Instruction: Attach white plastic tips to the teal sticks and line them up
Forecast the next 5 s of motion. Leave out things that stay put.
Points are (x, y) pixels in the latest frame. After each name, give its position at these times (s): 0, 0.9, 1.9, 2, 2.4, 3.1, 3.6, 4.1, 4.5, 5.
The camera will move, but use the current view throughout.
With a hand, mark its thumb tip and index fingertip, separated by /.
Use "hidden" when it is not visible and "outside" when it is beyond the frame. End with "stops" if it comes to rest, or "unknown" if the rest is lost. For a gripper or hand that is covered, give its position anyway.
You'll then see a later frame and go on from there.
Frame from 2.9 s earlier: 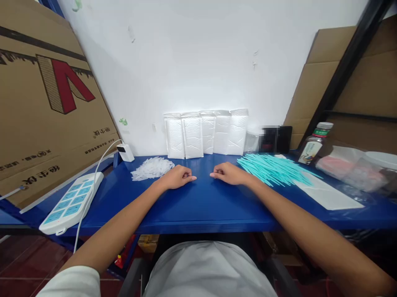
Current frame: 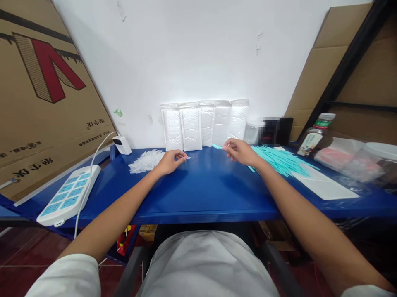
teal stick: (221, 148) (207, 162) (207, 163) (207, 163) (207, 161) (211, 158) (209, 159) (205, 160) stops
white plastic tip: (188, 158) (193, 163) (195, 164) (195, 164) (195, 162) (199, 158) (196, 159) (192, 160) stops
white plastic tip: hidden hidden hidden hidden hidden hidden hidden (167, 166) (177, 159) (184, 159)
left hand: (189, 158)/(187, 159) (194, 164)/(194, 163) (197, 165)/(197, 164) (197, 166)/(197, 164) (196, 163)/(195, 162) (166, 157)/(166, 156) (165, 170)/(162, 166) (167, 172)/(162, 170) (179, 163)/(174, 163) (185, 161)/(182, 162)
right hand: (222, 149)/(225, 150) (212, 162)/(211, 162) (207, 165)/(206, 164) (207, 165)/(206, 164) (208, 163)/(206, 163) (221, 156)/(219, 158) (218, 160)/(215, 160) (213, 159)/(209, 160) (241, 152)/(243, 152) (246, 154)/(245, 153)

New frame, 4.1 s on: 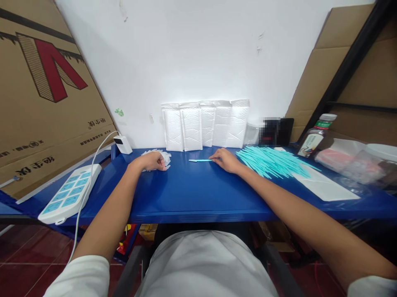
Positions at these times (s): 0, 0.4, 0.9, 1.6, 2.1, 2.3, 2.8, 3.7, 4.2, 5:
teal stick: hidden hidden hidden (236, 140) (211, 158) (209, 159) (208, 159) (208, 157) (207, 161) (205, 158)
white plastic tip: (167, 166) (177, 158) (184, 159) (188, 159) (193, 159) (193, 159) (193, 161) (194, 160) (196, 162) (192, 159)
left hand: (167, 172)/(163, 170) (179, 162)/(174, 163) (185, 161)/(182, 161) (189, 160)/(188, 161) (191, 160)/(191, 159) (192, 161)/(192, 160) (194, 162)/(194, 162) (193, 161)/(193, 160) (197, 165)/(197, 163) (194, 157)/(192, 161)
right hand: (213, 159)/(209, 160) (242, 153)/(244, 152) (246, 154)/(246, 153) (234, 140)/(232, 140) (214, 161)/(213, 160) (212, 159)/(211, 160) (211, 159)/(209, 159) (212, 157)/(210, 157) (208, 162)/(206, 161) (210, 157)/(211, 160)

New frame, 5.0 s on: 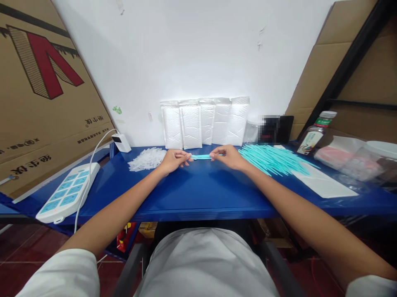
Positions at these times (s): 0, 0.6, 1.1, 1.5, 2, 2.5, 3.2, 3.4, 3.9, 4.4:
teal stick: hidden hidden hidden hidden hidden hidden hidden hidden (233, 146) (211, 155)
white plastic tip: hidden hidden hidden hidden hidden hidden hidden (168, 159) (175, 162) (190, 158)
left hand: (193, 155)/(191, 159) (191, 160)/(189, 162) (187, 159)/(186, 161) (188, 160)/(189, 160) (191, 162)/(192, 160) (178, 154)/(178, 154) (167, 160)/(162, 159) (169, 162)/(165, 161) (177, 165)/(171, 166) (192, 161)/(190, 160)
right hand: (210, 155)/(210, 159) (214, 161)/(214, 162) (216, 160)/(216, 161) (216, 159)/(217, 160) (214, 156)/(216, 156) (240, 147)/(245, 147) (246, 160)/(250, 157) (247, 159)/(250, 158) (230, 145)/(230, 145) (214, 155)/(215, 156)

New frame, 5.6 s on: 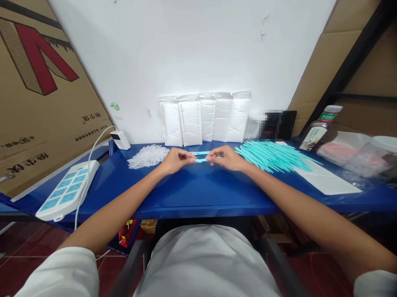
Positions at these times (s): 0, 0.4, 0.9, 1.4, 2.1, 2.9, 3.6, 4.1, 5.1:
teal stick: (207, 159) (206, 156) (205, 156) (205, 156) (205, 154) stops
teal stick: hidden hidden hidden hidden hidden hidden hidden (242, 149) (213, 151)
white plastic tip: hidden hidden hidden hidden hidden hidden (172, 156) (184, 152) (189, 152)
left hand: (197, 161)/(196, 160) (193, 155)/(191, 155) (188, 156)/(189, 157) (194, 163)/(196, 159) (196, 165)/(197, 159) (167, 149)/(169, 150) (169, 158)/(168, 158) (187, 154)/(188, 152) (191, 151)/(189, 153)
right hand: (207, 161)/(207, 162) (211, 157)/(212, 157) (215, 157)/(215, 156) (219, 159)/(213, 158) (217, 157)/(212, 155) (236, 146)/(237, 146) (243, 158)/(249, 158) (245, 152)/(247, 154) (214, 154)/(216, 152)

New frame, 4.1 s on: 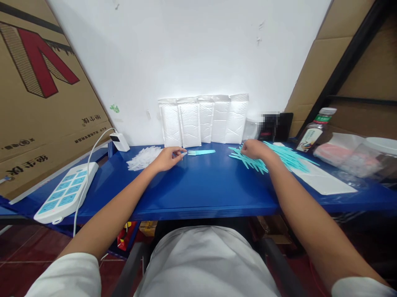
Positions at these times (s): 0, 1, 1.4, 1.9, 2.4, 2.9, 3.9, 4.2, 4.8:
teal stick: (240, 150) (212, 152) (210, 155) (207, 156) (206, 159) (205, 156) (205, 159) (205, 158) (203, 154)
white plastic tip: (184, 153) (188, 154) (191, 154) (192, 156) (194, 158) (192, 155) (192, 159) (193, 158) (192, 155)
left hand: (186, 155)/(187, 153) (190, 153)/(188, 155) (192, 153)/(190, 156) (195, 155)/(192, 158) (197, 158)/(194, 162) (196, 156)/(192, 159) (189, 159)/(190, 159) (191, 160)/(193, 159) (197, 164)/(198, 158)
right hand: (244, 153)/(246, 155) (213, 155)/(215, 153) (211, 158)/(213, 155) (209, 160)/(211, 157) (205, 163)/(208, 161) (207, 158)/(207, 158) (212, 158)/(209, 158) (215, 155)/(211, 154) (210, 159)/(208, 155)

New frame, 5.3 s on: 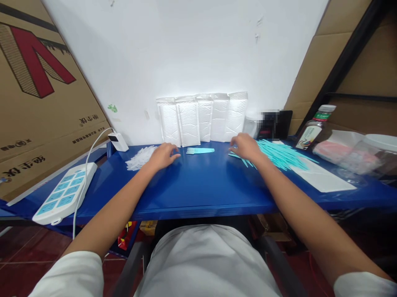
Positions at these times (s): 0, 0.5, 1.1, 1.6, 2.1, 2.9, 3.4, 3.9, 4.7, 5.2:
teal stick: hidden hidden (233, 148) (230, 148) (214, 153) (207, 155) (207, 155) (204, 159) stops
white plastic tip: hidden hidden (168, 155) (172, 157) (185, 163) (192, 157) (192, 156) (193, 159) (190, 161) (191, 158)
left hand: (180, 156)/(178, 153) (164, 160)/(161, 158) (167, 156)/(169, 157) (170, 158)/(170, 158) (186, 162)/(182, 164) (193, 156)/(191, 158) (192, 155)/(190, 157) (194, 159)/(192, 159) (188, 157)/(188, 159) (196, 166)/(196, 161)
right hand: (230, 149)/(231, 146) (240, 159)/(244, 159) (235, 151)/(237, 152) (230, 150)/(232, 150) (214, 155)/(216, 156) (209, 156)/(207, 156) (209, 156)/(208, 155) (203, 160)/(201, 160) (211, 158)/(209, 158) (210, 162)/(206, 162)

